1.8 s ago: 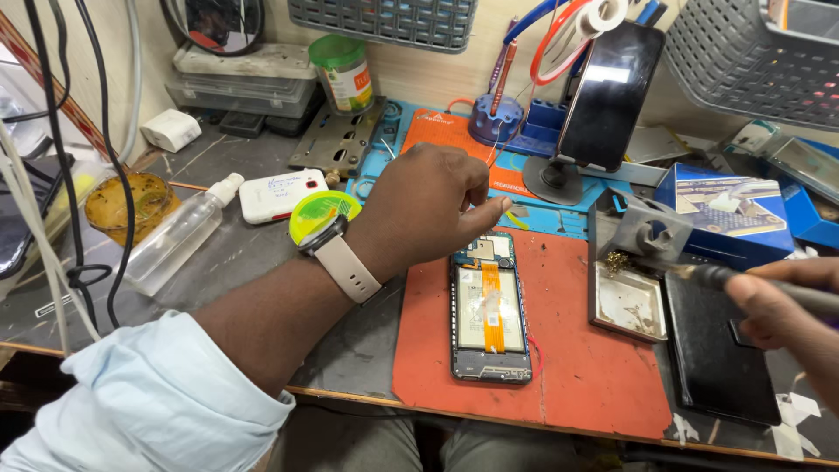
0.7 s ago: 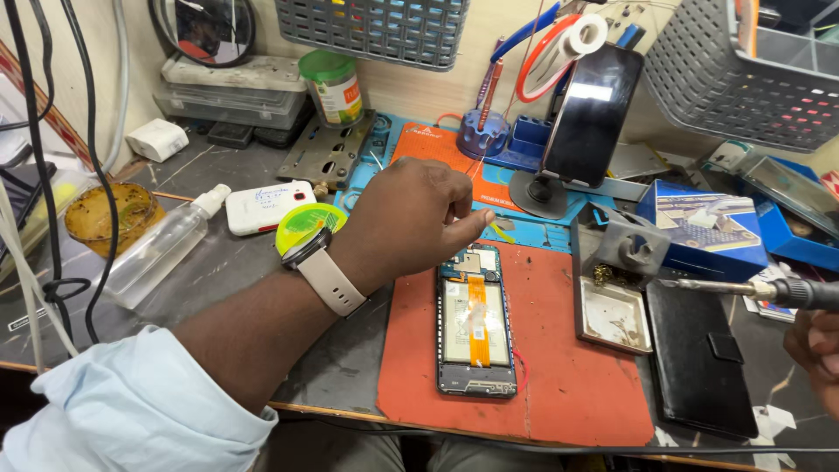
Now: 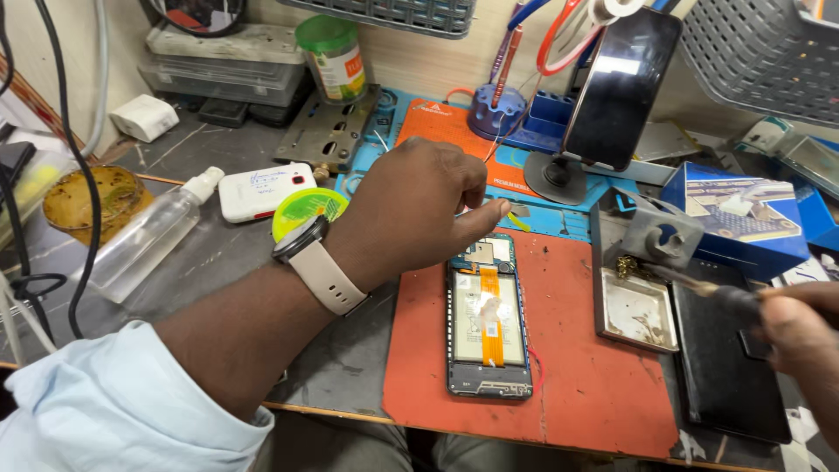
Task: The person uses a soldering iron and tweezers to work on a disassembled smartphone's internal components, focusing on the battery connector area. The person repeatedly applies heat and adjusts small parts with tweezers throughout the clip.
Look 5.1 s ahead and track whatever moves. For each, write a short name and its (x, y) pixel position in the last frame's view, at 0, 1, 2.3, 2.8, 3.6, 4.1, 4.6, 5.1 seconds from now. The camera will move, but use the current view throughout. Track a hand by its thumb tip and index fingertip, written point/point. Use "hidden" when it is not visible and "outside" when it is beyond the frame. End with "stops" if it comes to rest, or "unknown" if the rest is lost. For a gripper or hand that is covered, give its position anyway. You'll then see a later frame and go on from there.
soldering iron with dark grey handle: (737, 302) (732, 299) (724, 299) (724, 299) (723, 305) (680, 280) (627, 333) (656, 360)
thin solder wire: (494, 147) (497, 150) (498, 151) (498, 154) (495, 151) (497, 152) (492, 141) (492, 175)
soldering iron stand with tray and brass wool: (640, 273) (645, 278) (653, 280) (656, 280) (667, 283) (650, 287) stops
left hand: (503, 213)/(465, 206) (505, 217)/(467, 212) (504, 221)/(467, 216) (504, 220)/(467, 215) (502, 216)/(468, 211) (475, 213)/(465, 214) (479, 242)/(479, 236) (470, 260)/(467, 254)
right hand: (761, 301)/(763, 300) (739, 309)/(733, 292) (732, 307)/(723, 292) (739, 312)/(736, 296) (741, 321)/(734, 310) (697, 307)/(697, 283) (664, 329)/(641, 328) (636, 352)/(615, 378)

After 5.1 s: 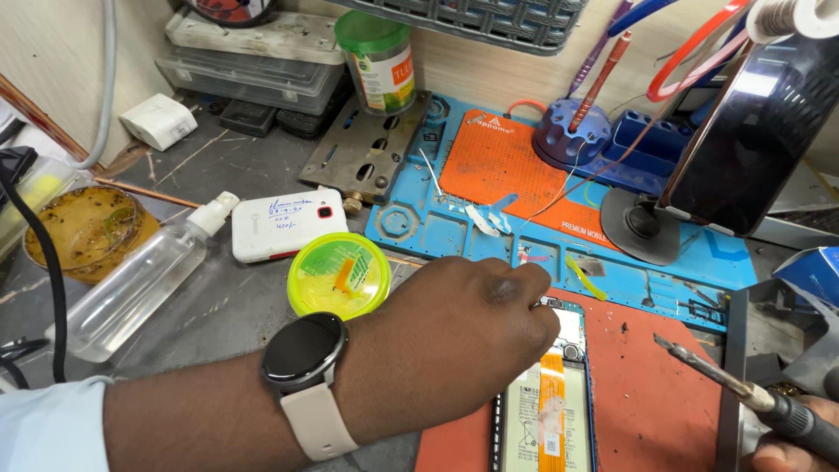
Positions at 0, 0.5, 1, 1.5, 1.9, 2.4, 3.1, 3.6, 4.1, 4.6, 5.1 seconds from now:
soldering iron with dark grey handle: (784, 413) (739, 417) (721, 415) (716, 411) stops
thin solder wire: (540, 212) (541, 204) (533, 193) stops
left hand: (510, 346)/(505, 338) (533, 335)/(539, 320) (532, 340)/(537, 333) (526, 344)/(546, 331) (533, 346)/(548, 336) (531, 347)/(551, 334) (532, 344)/(549, 333) (533, 345)/(551, 334) (531, 348)/(549, 337) (537, 349)/(550, 340) (550, 340)/(554, 321)
right hand: (750, 397)/(718, 431) (740, 391)/(726, 437) (740, 391)/(734, 444) (741, 391)/(758, 449) (747, 396)/(726, 432) (745, 394)/(744, 437) (754, 395)/(701, 420) (752, 394)/(702, 418) (752, 392)/(700, 416) (744, 392)/(764, 445) (733, 394)/(690, 418)

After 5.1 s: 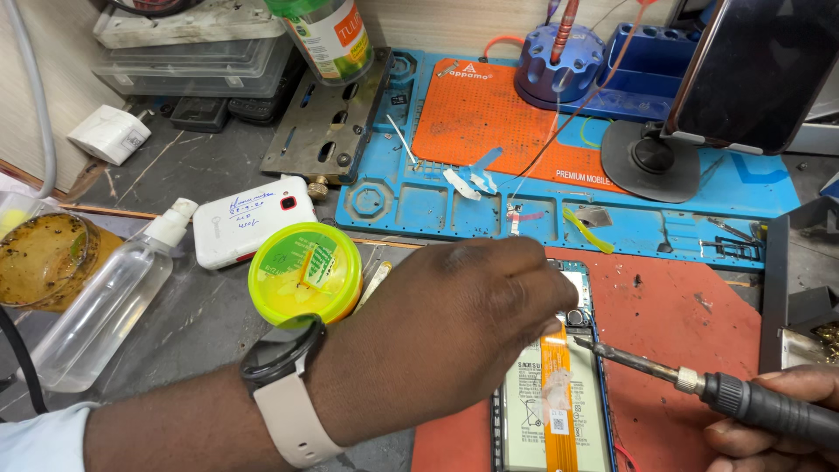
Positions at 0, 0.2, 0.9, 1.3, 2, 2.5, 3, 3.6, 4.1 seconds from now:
left hand: (551, 331)/(555, 310) (558, 310)/(555, 291) (547, 359)/(520, 356) (547, 356)/(526, 350) (545, 357)/(528, 352) (544, 358)/(530, 350) (552, 361)/(538, 340) (551, 360)/(538, 346) (547, 354)/(537, 345)
right hand: (750, 380)/(704, 406) (752, 389)/(708, 408) (773, 382)/(736, 411) (790, 383)/(738, 390) (799, 378)/(737, 373) (781, 386)/(727, 405) (772, 381)/(722, 412) (770, 382)/(713, 405) (758, 383)/(705, 412)

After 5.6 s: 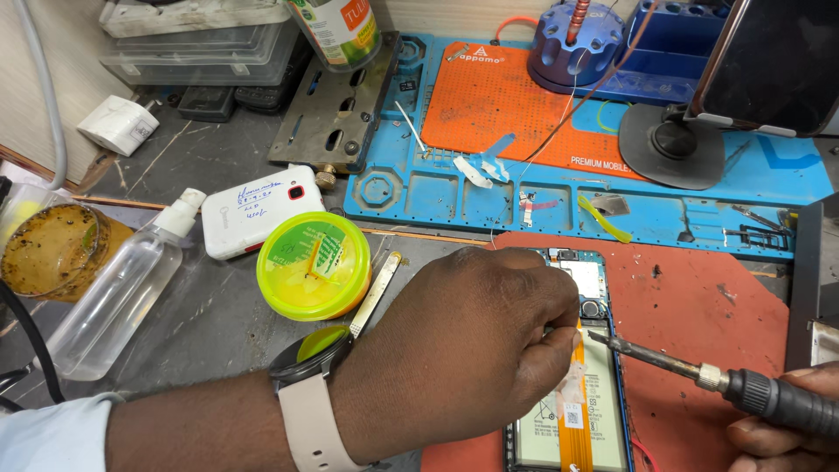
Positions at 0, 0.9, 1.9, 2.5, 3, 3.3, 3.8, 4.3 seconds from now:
left hand: (561, 343)/(550, 334) (559, 343)/(548, 334) (559, 342)/(543, 332) (558, 343)/(544, 336) (560, 347)/(549, 338) (566, 350)/(562, 324) (566, 348)/(569, 329) (566, 350)/(563, 325)
right hand: (799, 377)/(745, 401) (795, 375)/(736, 401) (808, 375)/(748, 397) (793, 366)/(747, 402) (795, 375)/(735, 402) (797, 376)/(734, 397) (796, 379)/(735, 414) (795, 377)/(736, 414)

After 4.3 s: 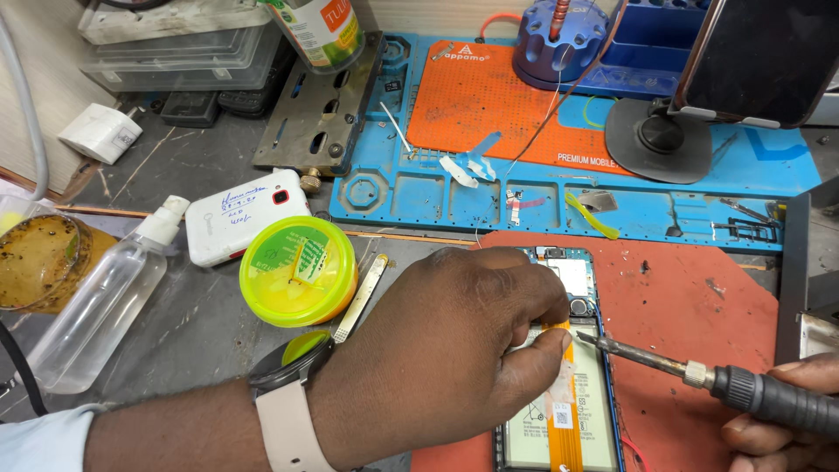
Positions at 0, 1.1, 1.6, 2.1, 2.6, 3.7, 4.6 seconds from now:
soldering iron with dark grey handle: (735, 387) (730, 386) (736, 387) (737, 388) (735, 388) (733, 386) (714, 363)
left hand: (552, 348)/(549, 323) (552, 342)/(549, 327) (552, 343)/(546, 330) (550, 346)/(542, 335) (554, 342)/(546, 335) (567, 332)/(557, 316) (415, 239)/(368, 215)
right hand: (786, 369)/(729, 408) (772, 364)/(722, 416) (790, 370)/(730, 401) (780, 375)/(733, 414) (784, 373)/(733, 415) (790, 370)/(732, 406) (718, 341)/(691, 383)

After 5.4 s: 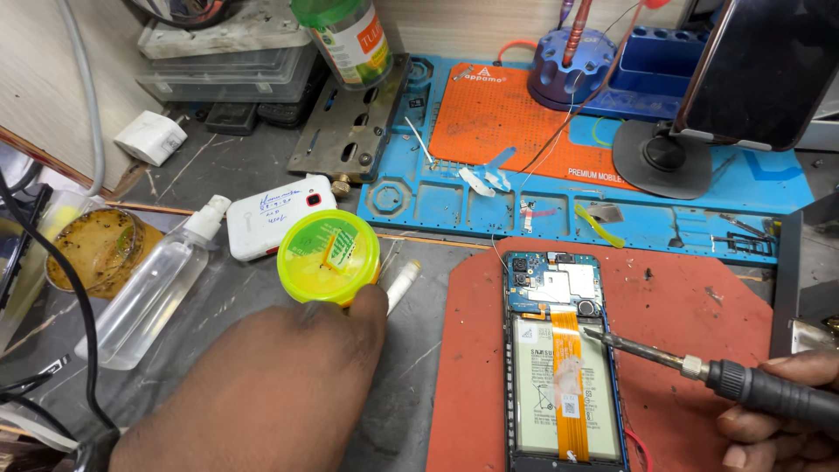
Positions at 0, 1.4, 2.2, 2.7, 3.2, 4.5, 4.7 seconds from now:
soldering iron with dark grey handle: (729, 379) (711, 376) stops
curved metal tweezers: (389, 299) (502, 205) (494, 308) (497, 343) (501, 361) (501, 381) (503, 383)
left hand: (324, 375)/(338, 313) (566, 310)/(552, 237) (561, 330)/(541, 301) (567, 353)/(549, 329) (575, 367)/(565, 336) (550, 371)/(571, 342) (548, 377)/(559, 356)
right hand: (769, 384)/(737, 401) (816, 387)/(762, 372) outside/(777, 356) (837, 377)/(773, 353) outside/(775, 355) outside/(772, 356) outside/(776, 354)

